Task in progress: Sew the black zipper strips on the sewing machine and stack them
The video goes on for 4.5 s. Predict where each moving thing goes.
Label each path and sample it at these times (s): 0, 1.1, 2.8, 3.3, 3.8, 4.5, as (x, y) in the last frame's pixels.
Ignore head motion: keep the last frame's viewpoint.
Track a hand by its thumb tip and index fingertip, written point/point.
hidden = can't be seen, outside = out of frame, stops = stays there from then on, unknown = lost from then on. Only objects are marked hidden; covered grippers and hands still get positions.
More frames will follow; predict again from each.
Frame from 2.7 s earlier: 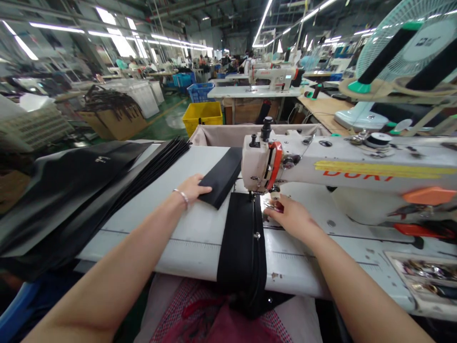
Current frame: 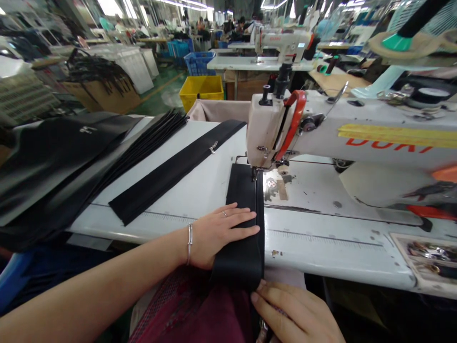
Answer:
black zipper strip: (241, 243) (242, 218) (243, 221) (244, 219) (242, 217) (244, 181)
metal thread snips: (263, 331) (276, 300) (264, 201) (270, 188) (267, 281) (267, 266)
left hand: (221, 263)/(260, 230) (230, 239)/(259, 211) unknown
right hand: (270, 323)/(253, 300) (275, 291)/(258, 270) (266, 200)/(269, 202) (270, 190)/(271, 183) (276, 260)/(256, 247) (271, 250)/(257, 242)

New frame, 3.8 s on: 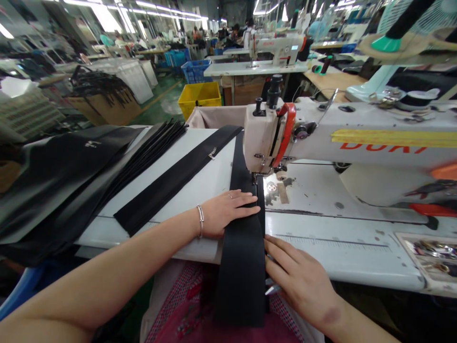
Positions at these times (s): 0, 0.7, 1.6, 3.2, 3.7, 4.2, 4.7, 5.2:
black zipper strip: (180, 177) (180, 177) (180, 177) (223, 221) (249, 239) (278, 258) (291, 261) (283, 257)
black zipper strip: (243, 224) (243, 187) (239, 162) (238, 153) stops
plain black fabric strip: hidden hidden hidden hidden hidden (110, 185) (177, 246) (189, 250)
metal thread snips: (272, 288) (271, 272) (267, 226) hidden hidden (301, 254) (281, 227) (275, 220)
left hand: (235, 230)/(260, 210) (231, 231)/(260, 207) (250, 231)/(259, 209) (227, 202)/(226, 190) (171, 171)/(170, 171) (118, 177)/(111, 177) (159, 257)/(181, 220) (166, 189)/(179, 178)
right hand: (279, 265)/(259, 253) (275, 256)/(260, 248) (269, 219)/(260, 213) (258, 210)/(249, 198) unknown

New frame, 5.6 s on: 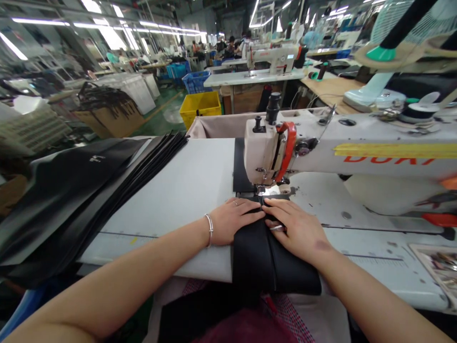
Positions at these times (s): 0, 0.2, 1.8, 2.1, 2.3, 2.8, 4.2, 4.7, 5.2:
black zipper strip: (294, 272) (293, 269) (286, 268) (284, 264) (284, 262) (284, 263) hidden hidden hidden
black zipper strip: (240, 164) (240, 164) (240, 164) (240, 164) (237, 163) (230, 161) (168, 189) stops
plain black fabric strip: (252, 267) (251, 268) (246, 266) (242, 261) (242, 261) (242, 261) hidden (244, 284) (246, 271)
metal thread snips: (276, 227) (276, 227) (272, 211) (273, 193) (270, 190) (273, 192) hidden hidden hidden
left hand: (247, 235)/(266, 216) (246, 227)/(265, 215) (248, 218)/(264, 204) (244, 177)/(240, 170) unknown
right hand: (274, 223)/(265, 210) (273, 222)/(264, 209) (272, 212)/(264, 201) (271, 194)/(273, 188) (268, 190)/(269, 187) (271, 194)/(273, 190) unknown

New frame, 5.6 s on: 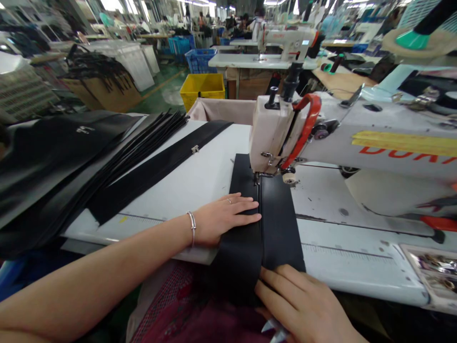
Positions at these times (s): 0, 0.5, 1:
black zipper strip: (281, 246) (280, 228) (280, 219)
plain black fabric strip: (240, 246) (241, 233) (240, 224)
metal thread snips: (276, 330) (274, 292) (274, 285)
left hand: (229, 236)/(262, 219) (232, 231)/(262, 209) (234, 230)/(261, 207)
right hand: (271, 300)/(256, 285) (268, 276)/(258, 261) (272, 268)/(259, 259)

